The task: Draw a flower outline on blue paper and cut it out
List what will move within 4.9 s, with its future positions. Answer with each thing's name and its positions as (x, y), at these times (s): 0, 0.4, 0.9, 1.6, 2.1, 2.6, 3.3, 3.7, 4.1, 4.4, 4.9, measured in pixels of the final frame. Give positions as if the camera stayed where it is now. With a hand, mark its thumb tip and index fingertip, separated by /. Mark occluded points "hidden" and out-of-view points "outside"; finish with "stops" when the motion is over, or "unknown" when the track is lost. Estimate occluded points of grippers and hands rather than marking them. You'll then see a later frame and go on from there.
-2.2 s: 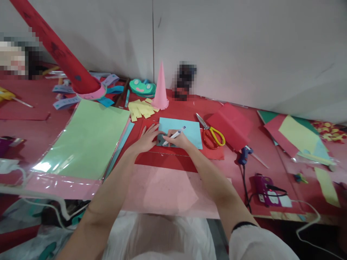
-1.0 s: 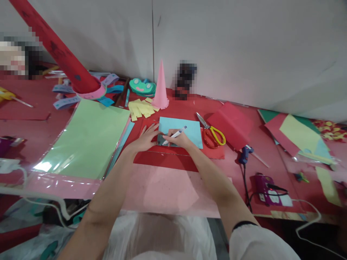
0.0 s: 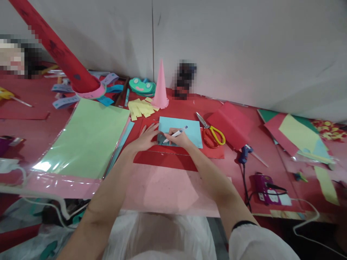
right hand: (163, 135)/(171, 139) (164, 134)/(172, 138) (165, 132)/(175, 136) (167, 133)/(176, 136) (169, 126)/(176, 133) (168, 130)/(173, 136) (167, 131)/(174, 136) (166, 131)/(173, 136) (165, 129)/(172, 136) (168, 127)/(174, 135) (169, 126)/(175, 134)

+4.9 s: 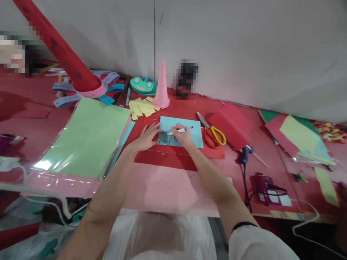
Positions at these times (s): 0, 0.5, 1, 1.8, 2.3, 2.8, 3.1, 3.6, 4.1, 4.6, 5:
white marker pen: (180, 131) (183, 130) (183, 130) (183, 130) (185, 130) (186, 129) (198, 127) (191, 130) (189, 132) stops
right hand: (170, 126)/(175, 134) (175, 126)/(180, 133) (176, 126)/(182, 132) (176, 126)/(181, 133) (178, 127)/(184, 133) (180, 126)/(185, 132) (190, 118)/(192, 128) (186, 121)/(187, 131) (182, 125)/(186, 133) stops

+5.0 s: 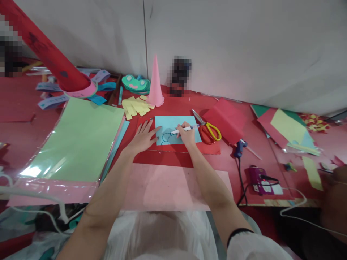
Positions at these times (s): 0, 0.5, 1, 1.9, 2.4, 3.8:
right hand: (178, 125)/(182, 131) (179, 124)/(183, 131) (178, 123)/(182, 131) (181, 122)/(184, 130) (180, 123)/(183, 130) (186, 119)/(185, 128)

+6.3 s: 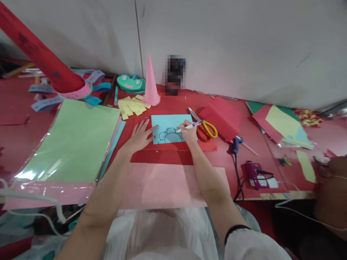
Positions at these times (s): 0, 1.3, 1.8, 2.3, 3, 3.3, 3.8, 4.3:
folded light blue paper: (173, 129) (168, 134) stops
right hand: (180, 124)/(187, 128) (177, 127)/(175, 124) (181, 123)/(179, 129) (179, 126)/(183, 134) stops

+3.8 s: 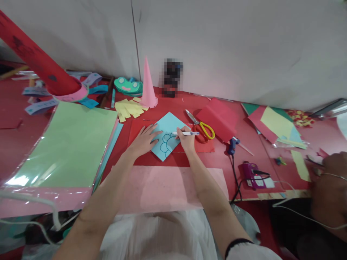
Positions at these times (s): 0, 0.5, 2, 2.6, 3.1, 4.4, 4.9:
right hand: (177, 128)/(181, 135) (178, 127)/(182, 135) (181, 127)/(183, 135) (181, 128)/(184, 136) (182, 128)/(184, 135) (184, 129)/(187, 136) (186, 129)/(188, 136)

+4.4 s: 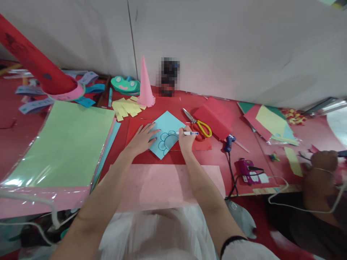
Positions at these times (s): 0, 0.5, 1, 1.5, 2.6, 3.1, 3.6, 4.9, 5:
folded light blue paper: (165, 134) (165, 134) (165, 134) (165, 134) (164, 135) (163, 147) stops
left hand: (155, 137)/(159, 131) (154, 137)/(160, 131) (154, 137)/(159, 131) (154, 137)/(159, 131) (155, 136)/(158, 129) (162, 140)/(166, 133) (161, 139)/(166, 133) (157, 138)/(165, 134) (158, 137)/(165, 134)
right hand: (182, 128)/(185, 135) (183, 127)/(186, 134) (181, 125)/(185, 134) (181, 128)/(185, 134) (180, 131)/(178, 129) (173, 130)/(171, 129) (181, 127)/(181, 131) (177, 130)/(182, 137) (177, 130)/(182, 137)

